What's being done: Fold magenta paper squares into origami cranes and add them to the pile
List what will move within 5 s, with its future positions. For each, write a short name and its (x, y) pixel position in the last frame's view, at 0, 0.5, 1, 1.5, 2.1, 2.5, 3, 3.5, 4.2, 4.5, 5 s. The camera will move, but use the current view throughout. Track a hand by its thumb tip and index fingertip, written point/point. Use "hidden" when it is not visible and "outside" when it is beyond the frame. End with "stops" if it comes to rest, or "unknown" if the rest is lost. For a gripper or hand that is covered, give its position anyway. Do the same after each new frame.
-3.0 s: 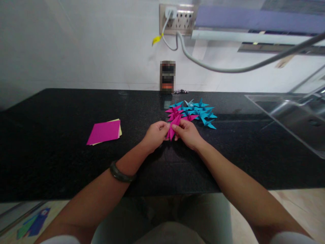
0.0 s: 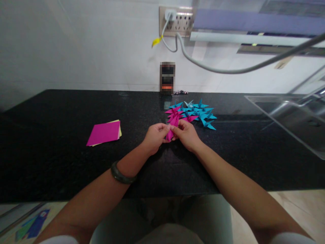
partly folded magenta paper crane: (172, 130) (170, 129) (169, 127) (169, 125) (167, 122) (166, 124) (165, 126) (167, 129) stops
left hand: (172, 125)/(170, 131) (173, 127)/(169, 131) (171, 125)/(165, 129) (171, 125)/(168, 128) (171, 125)/(173, 124) (171, 126)/(170, 125) (170, 127)/(169, 128) stops

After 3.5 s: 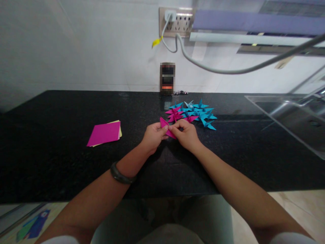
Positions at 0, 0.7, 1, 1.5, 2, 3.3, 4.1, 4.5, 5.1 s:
left hand: (172, 126)/(170, 128) (172, 124)/(170, 128) (172, 126)/(169, 128) (172, 126)/(170, 129) (167, 123)/(168, 123) (168, 124)/(166, 122) (171, 125)/(170, 125) (168, 124)/(168, 127) (168, 124)/(167, 129)

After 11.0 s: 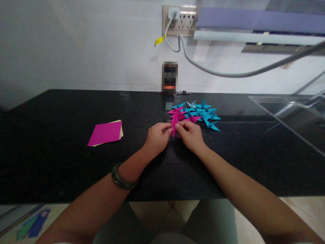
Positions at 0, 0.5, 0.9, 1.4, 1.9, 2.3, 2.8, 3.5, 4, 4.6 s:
left hand: (171, 129)/(174, 127) (170, 128)/(172, 129) (171, 127)/(171, 128) (173, 126)/(172, 127) (172, 128)/(170, 127) (173, 129)/(171, 128) (173, 127)/(171, 126) (172, 127)/(171, 126) (171, 127)/(167, 124) (172, 124)/(167, 122)

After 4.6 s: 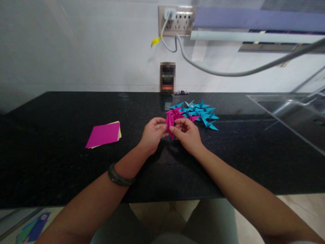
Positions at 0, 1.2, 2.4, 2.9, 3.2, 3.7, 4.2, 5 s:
left hand: (170, 124)/(165, 122) (173, 125)/(170, 125) (173, 127)/(170, 127) stops
right hand: (171, 128)/(174, 124) (172, 127)/(172, 129) (175, 126)/(174, 129) (175, 123)/(173, 128) (176, 124)/(174, 128) (176, 126)/(173, 128) (174, 127)/(175, 129) (173, 128)/(169, 130)

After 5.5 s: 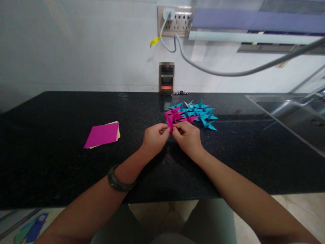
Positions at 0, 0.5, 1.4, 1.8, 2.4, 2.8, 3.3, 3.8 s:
left hand: (170, 130)/(172, 128) (166, 128)/(168, 127) (169, 127)/(166, 119) (169, 128)/(166, 128) (167, 129)/(165, 129) (171, 130)/(168, 129) (172, 125)/(167, 129) (168, 124)/(166, 127)

